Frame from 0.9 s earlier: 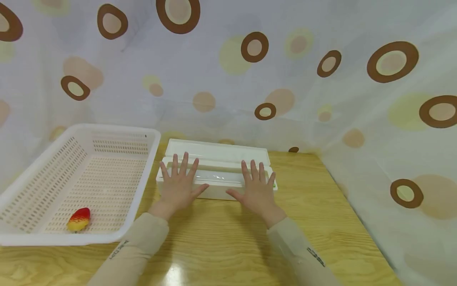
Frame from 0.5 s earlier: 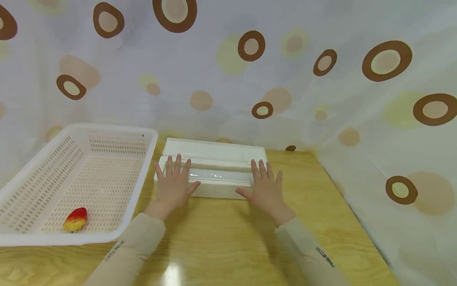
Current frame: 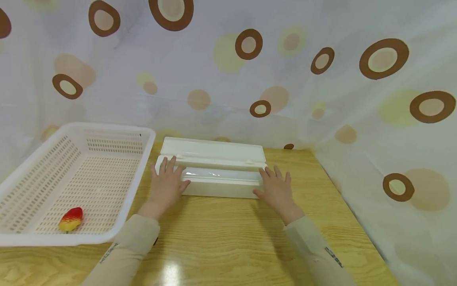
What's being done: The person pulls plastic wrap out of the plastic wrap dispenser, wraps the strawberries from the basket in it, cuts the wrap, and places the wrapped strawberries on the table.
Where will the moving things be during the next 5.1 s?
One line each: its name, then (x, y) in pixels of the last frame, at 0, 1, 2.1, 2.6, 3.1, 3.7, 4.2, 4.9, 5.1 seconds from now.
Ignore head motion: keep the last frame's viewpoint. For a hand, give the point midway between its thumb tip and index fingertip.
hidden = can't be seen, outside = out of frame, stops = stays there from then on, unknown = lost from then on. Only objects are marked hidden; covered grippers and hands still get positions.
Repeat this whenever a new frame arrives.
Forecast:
clear plastic wrap sheet: (218, 176) (220, 175) (221, 175) (220, 174) (220, 173) (218, 171) (218, 168) (218, 163) (217, 162)
left hand: (195, 173) (193, 173) (192, 169) (193, 163) (192, 163) (186, 161) (184, 157) (182, 149) (180, 148)
right hand: (261, 178) (264, 181) (264, 179) (265, 177) (259, 174) (261, 170) (262, 163) (264, 154) (265, 151)

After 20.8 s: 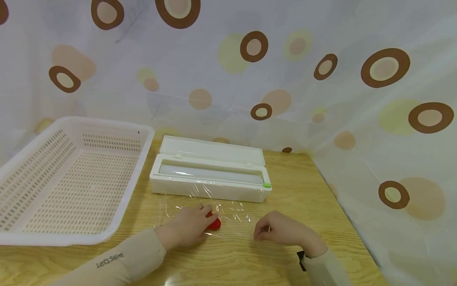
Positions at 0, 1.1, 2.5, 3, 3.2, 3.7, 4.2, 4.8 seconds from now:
red and yellow strawberry: (212, 223) (210, 222) (206, 217) (206, 216) (207, 217) (207, 216) (210, 213) (210, 208)
clear plastic wrap sheet: (221, 214) (221, 209) (214, 202) (212, 202) (212, 201) (210, 201) (211, 200) (211, 197)
left hand: (219, 222) (217, 215) (214, 206) (207, 204) (207, 212) (200, 212) (201, 206) (202, 199)

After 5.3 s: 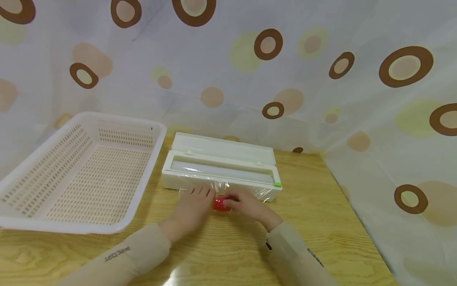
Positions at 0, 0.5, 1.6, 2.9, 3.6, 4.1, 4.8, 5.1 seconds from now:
right hand: (228, 199) (231, 197) (255, 191) (238, 192) (234, 190) (236, 191) (245, 193) (251, 193)

